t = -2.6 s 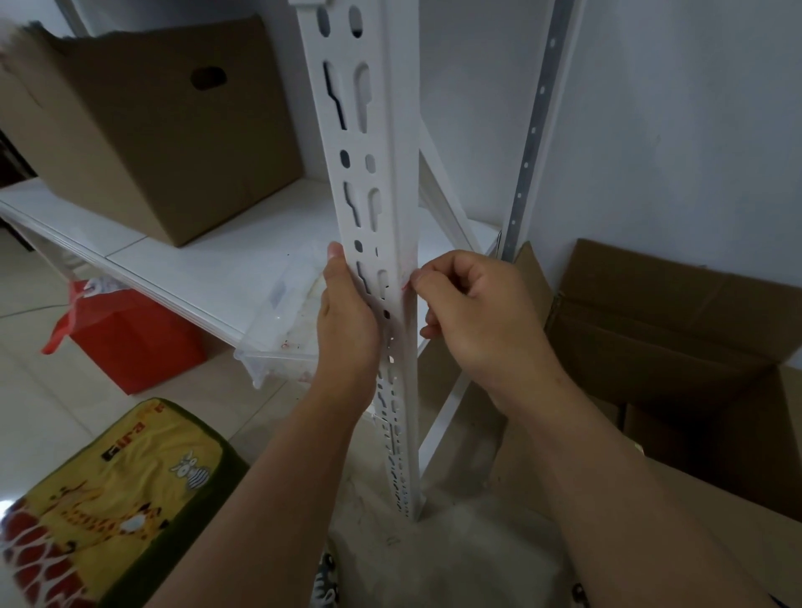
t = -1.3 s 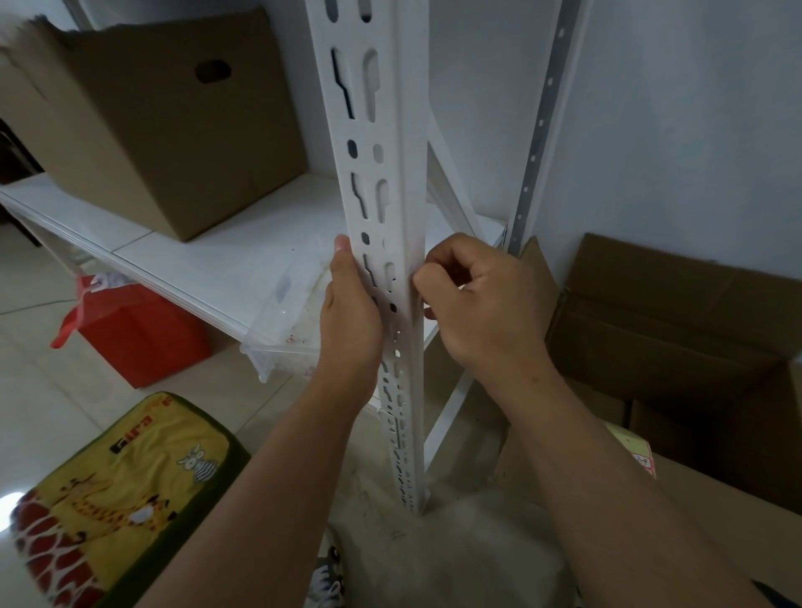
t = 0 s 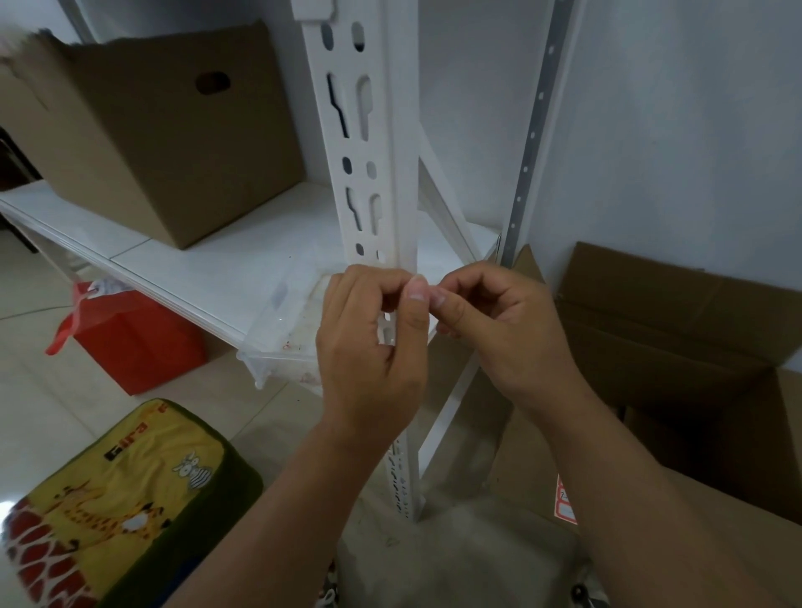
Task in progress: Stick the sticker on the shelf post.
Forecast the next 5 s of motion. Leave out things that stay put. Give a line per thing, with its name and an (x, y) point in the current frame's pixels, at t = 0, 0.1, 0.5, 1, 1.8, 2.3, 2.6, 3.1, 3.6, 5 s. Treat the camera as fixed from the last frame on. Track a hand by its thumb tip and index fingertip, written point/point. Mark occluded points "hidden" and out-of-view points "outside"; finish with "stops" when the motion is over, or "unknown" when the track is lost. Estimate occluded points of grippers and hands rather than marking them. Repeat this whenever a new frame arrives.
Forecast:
small sticker scrap: (429, 290) (424, 289) (429, 287) (432, 282) (442, 279) (444, 281) (435, 283) (432, 277) (448, 287) hidden
left hand: (406, 279)/(411, 293) (401, 278)/(410, 294) (410, 278)/(419, 286) (420, 280)/(427, 276) (429, 287)/(436, 278) (428, 290)/(432, 282) (423, 282)/(432, 277) (421, 283)/(425, 272) (437, 294)/(444, 268) (321, 294)/(316, 297)
right hand: (431, 290)/(427, 294) (427, 291)/(425, 296) (426, 294)/(426, 296) (437, 297)/(417, 298) (441, 281)/(425, 288) (439, 286)/(423, 289) (438, 293)/(425, 294) (434, 285)/(423, 299) (440, 294)/(425, 305) (458, 289)/(435, 310)

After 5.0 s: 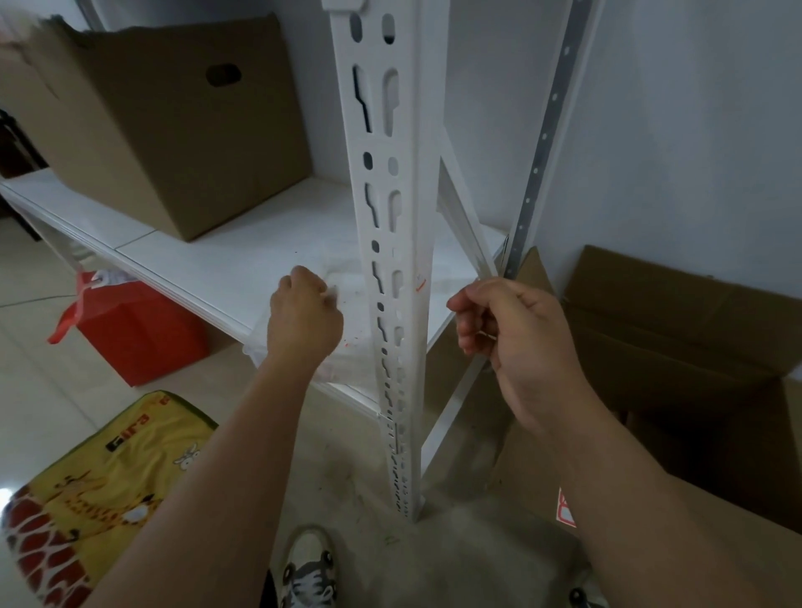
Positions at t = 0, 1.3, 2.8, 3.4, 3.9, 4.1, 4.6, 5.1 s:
left hand: (331, 291)/(325, 294) (393, 281)/(372, 207) (386, 276)/(382, 216) (390, 272)/(377, 211) (390, 267)/(378, 219) (387, 265)/(379, 217) (386, 271)/(368, 219) (404, 265)/(369, 216)
right hand: (472, 290)/(450, 311) (435, 292)/(426, 265) (421, 290)/(424, 278) (415, 296)/(419, 288) (428, 286)/(424, 289) (427, 288)/(422, 285) (417, 291)/(423, 291) (412, 290)/(422, 292)

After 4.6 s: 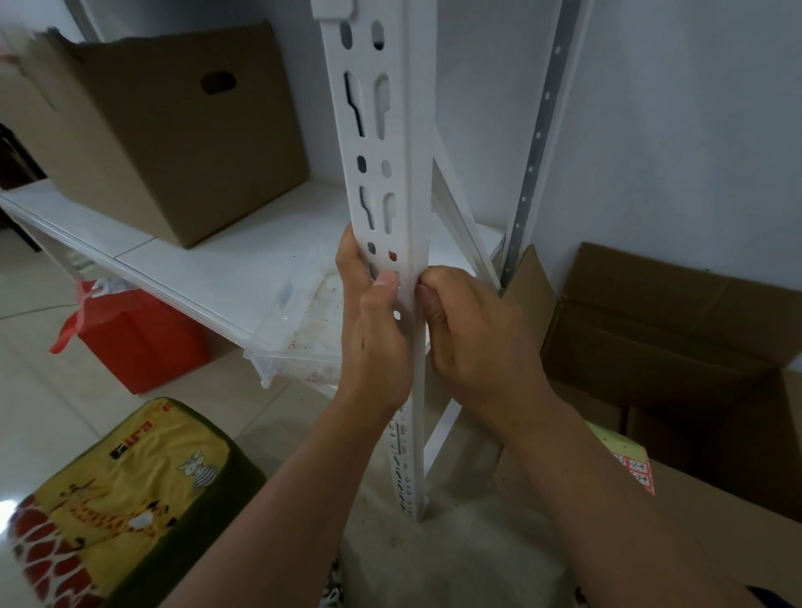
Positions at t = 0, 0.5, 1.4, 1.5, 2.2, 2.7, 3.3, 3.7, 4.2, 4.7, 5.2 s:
left hand: (385, 272)/(366, 221) (402, 265)/(367, 218) (386, 270)/(381, 221) (388, 273)/(380, 219) (390, 269)/(381, 219) (391, 269)/(373, 215) (389, 272)/(379, 218) (387, 271)/(374, 220) (390, 279)/(380, 225) (389, 282)/(377, 227) (392, 282)/(348, 234)
right hand: (416, 291)/(422, 291) (411, 290)/(420, 292) (417, 283)/(418, 284) (419, 282)/(416, 284) (417, 289)/(416, 288) (403, 290)/(418, 290) (427, 288)/(421, 292) (412, 282)/(423, 281) (420, 289)/(424, 295) (413, 302)/(418, 316) (431, 281)/(432, 291)

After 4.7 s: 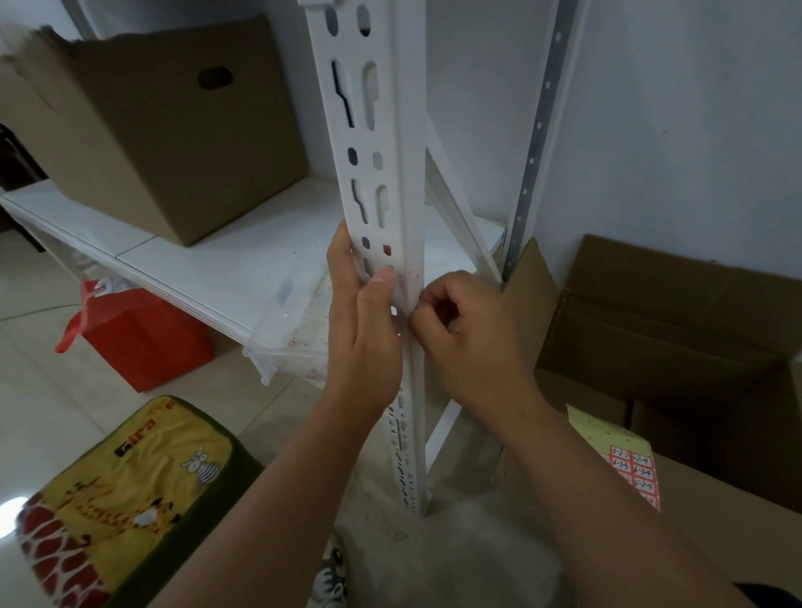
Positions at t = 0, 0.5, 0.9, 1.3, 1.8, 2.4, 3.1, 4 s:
left hand: (384, 274)/(373, 219) (386, 274)/(343, 226) (410, 273)/(417, 277) (310, 244)/(344, 291) (391, 262)/(404, 263) (311, 246)/(347, 290) (328, 278)/(331, 277) (344, 245)/(407, 252)
right hand: (410, 294)/(416, 309) (427, 272)/(428, 283) (433, 274)/(436, 286) (434, 277)/(430, 291) (413, 276)/(417, 281) (425, 264)/(426, 284) (426, 272)/(410, 268) (418, 276)/(413, 295)

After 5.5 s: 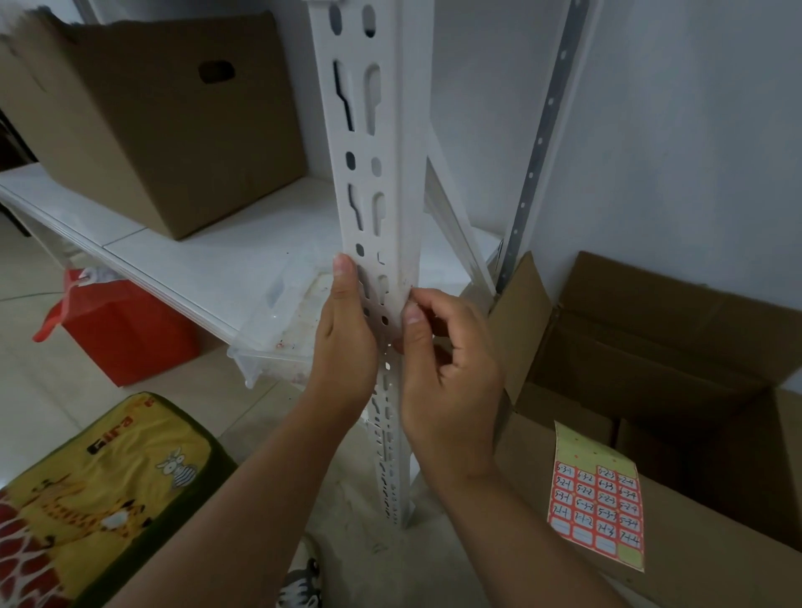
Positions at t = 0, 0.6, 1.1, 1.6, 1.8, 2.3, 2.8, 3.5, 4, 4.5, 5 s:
left hand: (346, 254)/(404, 268) (343, 252)/(419, 271) (347, 256)/(415, 272) (345, 254)/(418, 281) (345, 255)/(409, 266) (342, 255)/(392, 290) (347, 252)/(408, 276) (349, 258)/(407, 277) (343, 254)/(394, 281) (354, 266)/(358, 250) (416, 292)/(412, 305)
right hand: (419, 305)/(412, 292) (420, 295)/(412, 290) (421, 291)/(412, 290) (421, 295)/(412, 292) (421, 293)/(411, 291) (419, 293)/(409, 298) (412, 286)/(408, 284) (424, 286)/(410, 297) (413, 283)/(406, 291) (432, 294)/(410, 303) (466, 291)/(422, 320)

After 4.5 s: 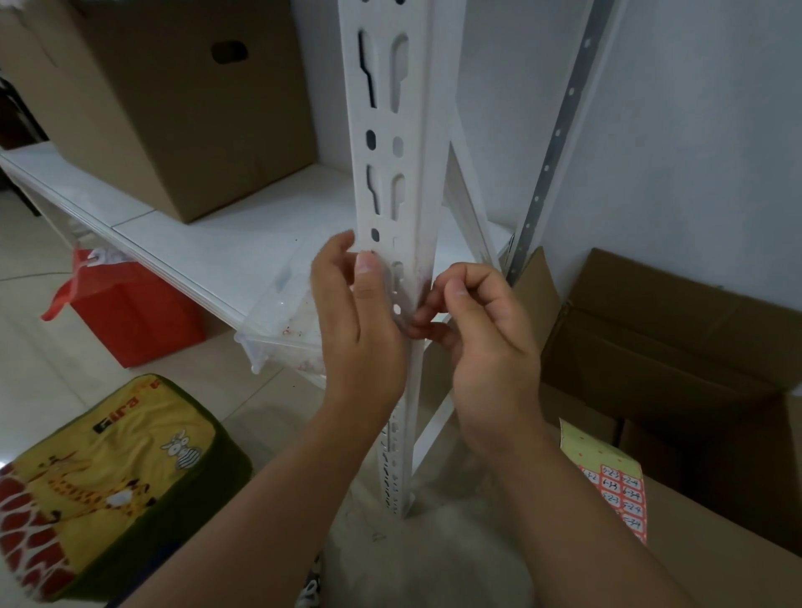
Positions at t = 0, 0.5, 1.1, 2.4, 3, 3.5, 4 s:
left hand: (369, 253)/(373, 236) (433, 281)/(427, 295) (320, 239)/(324, 295) (350, 250)/(410, 273) (349, 251)/(419, 276) stops
right hand: (448, 284)/(425, 293) (485, 282)/(439, 310) (437, 300)/(421, 276) (410, 287)/(433, 274) (415, 285)/(429, 279) (413, 282)/(424, 276) (411, 283)/(421, 279)

